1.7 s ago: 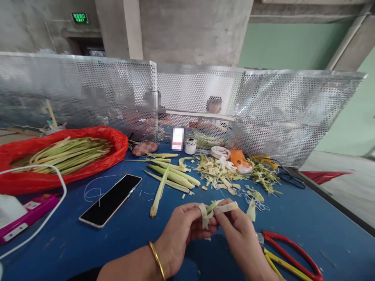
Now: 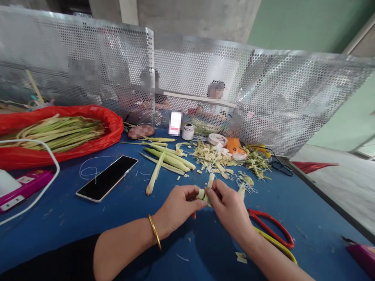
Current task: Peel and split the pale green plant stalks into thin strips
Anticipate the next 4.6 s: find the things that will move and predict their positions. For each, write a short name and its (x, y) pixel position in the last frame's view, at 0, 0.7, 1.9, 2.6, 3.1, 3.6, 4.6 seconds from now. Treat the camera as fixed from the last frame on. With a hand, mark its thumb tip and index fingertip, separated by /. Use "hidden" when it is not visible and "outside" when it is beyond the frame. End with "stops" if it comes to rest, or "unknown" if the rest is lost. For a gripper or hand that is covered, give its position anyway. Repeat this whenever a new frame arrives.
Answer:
pale green folded leaf strips: (206, 194) (199, 190) (204, 193) (201, 192) (204, 194) (205, 195) (207, 206)
left hand: (210, 202)/(207, 202) (200, 188)/(201, 188) (204, 192)/(205, 192) (203, 191)/(203, 193) (206, 193)/(205, 192) (206, 193)/(205, 197) (203, 207)/(204, 215)
right hand: (208, 189)/(215, 199) (212, 191)/(210, 173) (206, 191)/(210, 204) (206, 195)/(203, 201) (206, 192)/(209, 203) (206, 193)/(209, 202) (207, 194)/(205, 201)

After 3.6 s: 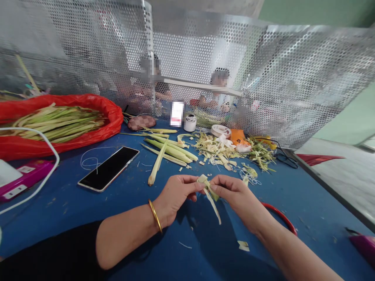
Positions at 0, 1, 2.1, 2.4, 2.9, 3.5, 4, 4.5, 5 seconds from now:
pale green folded leaf strips: (207, 186) (209, 196) (216, 204) (219, 216) (205, 187) (197, 175) stops
left hand: (208, 184)/(207, 188) (205, 198)/(206, 205) (223, 211)/(218, 216) (229, 230)/(223, 235) (213, 190)/(207, 196) (207, 178)/(204, 179) (209, 182)/(206, 183) stops
right hand: (209, 184)/(211, 193) (209, 185)/(207, 191) (215, 172)/(216, 178) (215, 172)/(216, 178) (212, 183)/(215, 191) (196, 202)/(197, 207) (191, 197)/(197, 215) (189, 209)/(193, 228) (207, 183)/(208, 191)

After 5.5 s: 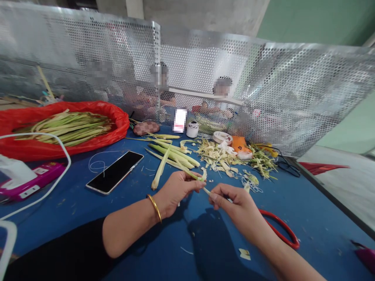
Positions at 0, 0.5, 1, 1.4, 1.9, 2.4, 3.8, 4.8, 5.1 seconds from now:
pale green folded leaf strips: (202, 180) (207, 193) (208, 201) (208, 206) (216, 215) (207, 191) (207, 182) (208, 185) (210, 189)
left hand: (211, 183)/(204, 180) (214, 187)/(211, 200) (211, 204)/(214, 212) (215, 208)/(207, 223) (224, 222)/(210, 236) (210, 179)/(215, 197) (215, 188)/(214, 188) (211, 191)/(214, 185) (217, 191)/(213, 200)
right hand: (210, 193)/(214, 206) (211, 183)/(213, 196) (215, 183)/(217, 190) (206, 191)/(205, 200) (211, 190)/(214, 198) (226, 175)/(221, 182) (206, 193)/(204, 208) (219, 182)/(217, 193) (213, 184)/(212, 193)

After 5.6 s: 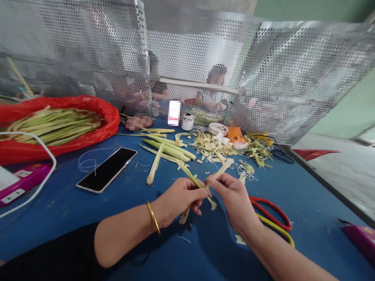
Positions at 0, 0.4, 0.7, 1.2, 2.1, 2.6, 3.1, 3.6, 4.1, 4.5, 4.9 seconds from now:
pale green folded leaf strips: (204, 188) (198, 180) (199, 179) (200, 178) (197, 184) (191, 170) (190, 171) (190, 167) (190, 170) (188, 172) (188, 167)
left hand: (218, 193)/(208, 200) (207, 179)/(203, 183) (208, 179)/(203, 186) (209, 176)/(203, 186) (208, 195)/(202, 208) (191, 156)/(201, 171) (196, 168)/(196, 176) (198, 170)/(201, 167) (198, 173)/(198, 166) (197, 173)/(196, 166) (193, 170)/(193, 166)
right hand: (209, 177)/(209, 184) (202, 183)/(204, 198) (205, 184)/(210, 199) (213, 172)/(213, 181) (191, 173)/(195, 182) (219, 161)/(213, 171) (199, 175)/(201, 189) (190, 184)/(189, 186) (191, 184)/(190, 193) (190, 186)/(192, 200) (216, 170)/(212, 174)

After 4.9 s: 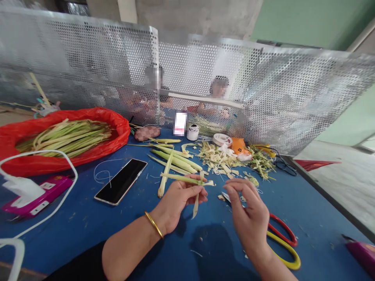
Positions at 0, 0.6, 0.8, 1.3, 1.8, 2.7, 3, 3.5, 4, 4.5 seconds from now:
pale green folded leaf strips: (200, 183) (206, 190) (206, 191) (208, 193) (207, 188) (218, 199) (215, 201) (205, 196) (201, 190) (199, 189)
left hand: (206, 186)/(205, 181) (208, 189)/(209, 190) (208, 188)/(209, 191) (210, 191)/(209, 192) (210, 187)/(210, 188) (207, 189)/(206, 185) (213, 203)/(213, 210) (205, 194)/(208, 205) (207, 191)/(209, 193) (208, 190)/(207, 189)
right hand: (227, 187)/(223, 190) (211, 192)/(207, 195) (211, 193)/(208, 197) (208, 193)/(211, 204) (211, 188)/(208, 193) (218, 186)/(216, 192) (210, 193)/(207, 198) (213, 206)/(203, 204) (213, 204)/(202, 200) (200, 211)/(189, 205)

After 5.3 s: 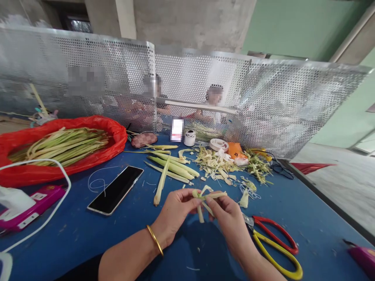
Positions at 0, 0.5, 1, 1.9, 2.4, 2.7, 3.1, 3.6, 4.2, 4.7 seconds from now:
pale green folded leaf strips: (202, 197) (198, 200) (203, 204) (199, 196) (202, 199) (207, 204) (200, 200) (201, 202) (203, 205) (205, 209)
left hand: (207, 197)/(206, 195) (202, 200)/(204, 196) (203, 213)/(210, 214) (202, 194)/(200, 195) (206, 197)/(204, 197) (207, 203)/(205, 199) (198, 196)/(195, 192) (202, 200)/(197, 196) (203, 203)/(199, 199) (205, 206)/(203, 202)
right hand: (205, 196)/(205, 202) (203, 209)/(192, 206) (208, 200)/(214, 211) (205, 203)/(205, 205) (213, 193)/(212, 202) (206, 194)/(207, 203) (212, 198)/(208, 195) (216, 191)/(212, 198) (208, 200)/(212, 213) (210, 204)/(216, 216)

